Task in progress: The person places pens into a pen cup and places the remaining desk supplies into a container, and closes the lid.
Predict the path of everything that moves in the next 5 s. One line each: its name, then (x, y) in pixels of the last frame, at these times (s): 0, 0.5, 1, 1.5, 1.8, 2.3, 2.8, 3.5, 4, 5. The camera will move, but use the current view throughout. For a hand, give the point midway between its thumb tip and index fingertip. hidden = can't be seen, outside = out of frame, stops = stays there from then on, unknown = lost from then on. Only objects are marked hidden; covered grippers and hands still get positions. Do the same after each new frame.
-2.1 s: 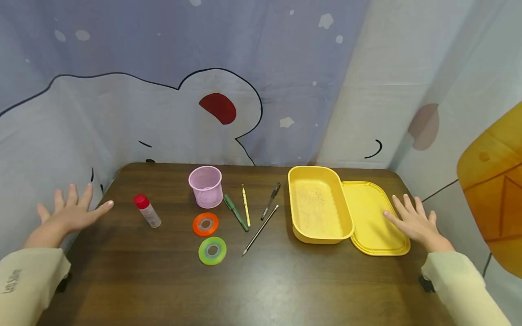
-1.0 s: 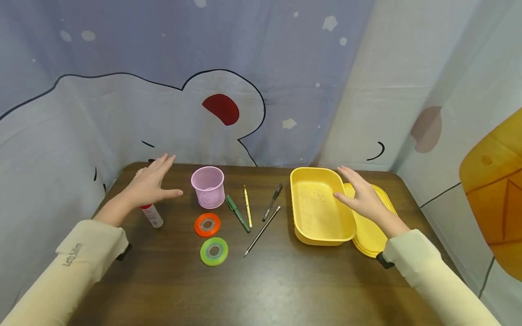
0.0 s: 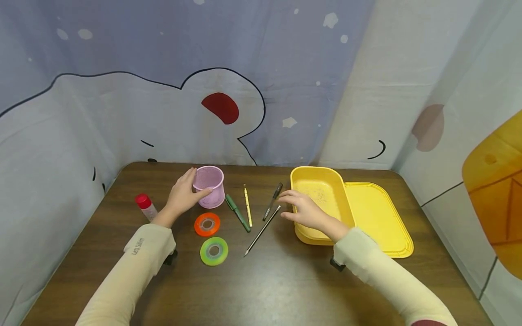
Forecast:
black and silver striped pencil: (262, 231) (262, 231) (262, 231) (262, 231) (261, 231) (255, 240) (254, 240) (255, 242) (249, 248) (242, 256)
right hand: (275, 207) (268, 210) (269, 211) (270, 215) (271, 216) (268, 220) (262, 222) (260, 222) (264, 235) (265, 246)

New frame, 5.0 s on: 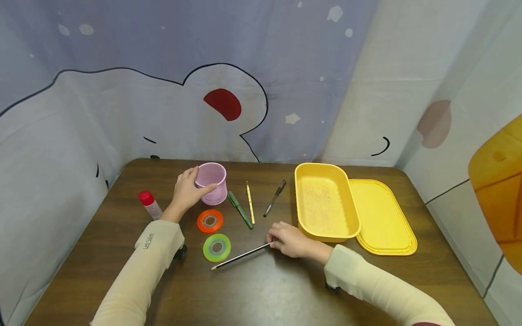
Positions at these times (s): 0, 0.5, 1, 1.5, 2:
black and silver striped pencil: (245, 254) (240, 238) (240, 196) (240, 172) (233, 168)
right hand: (268, 243) (266, 228) (268, 196) (264, 173) (254, 166)

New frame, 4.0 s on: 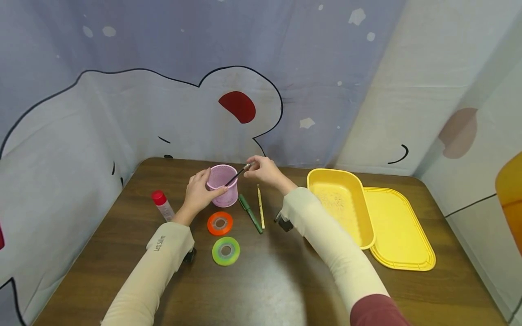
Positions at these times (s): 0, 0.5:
right hand: (243, 169) (246, 183)

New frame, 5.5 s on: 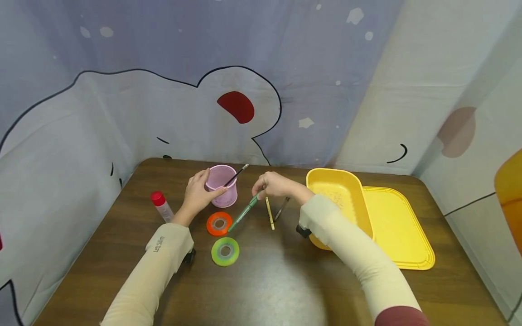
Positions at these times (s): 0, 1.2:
green pen: (244, 213) (234, 174)
right hand: (254, 197) (248, 167)

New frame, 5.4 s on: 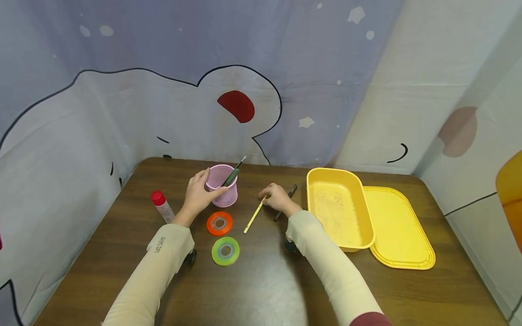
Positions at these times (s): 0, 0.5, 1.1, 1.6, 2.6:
yellow pencil: (255, 214) (253, 213) (250, 212) (249, 207) (249, 172)
right hand: (258, 200) (258, 204) (257, 204) (256, 198) (261, 165)

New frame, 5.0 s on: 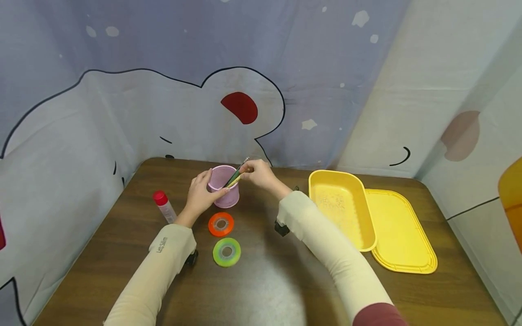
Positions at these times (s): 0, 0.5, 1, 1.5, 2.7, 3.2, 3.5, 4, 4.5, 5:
black capped ballpoint pen: (288, 204) (288, 204) (288, 204) (288, 204) (285, 204) (271, 211) (266, 218) (265, 218) (259, 217) (259, 220)
right hand: (239, 175) (239, 171) (251, 178) (261, 184) (271, 191) (265, 197) (265, 199) (268, 201) (270, 207) (268, 217)

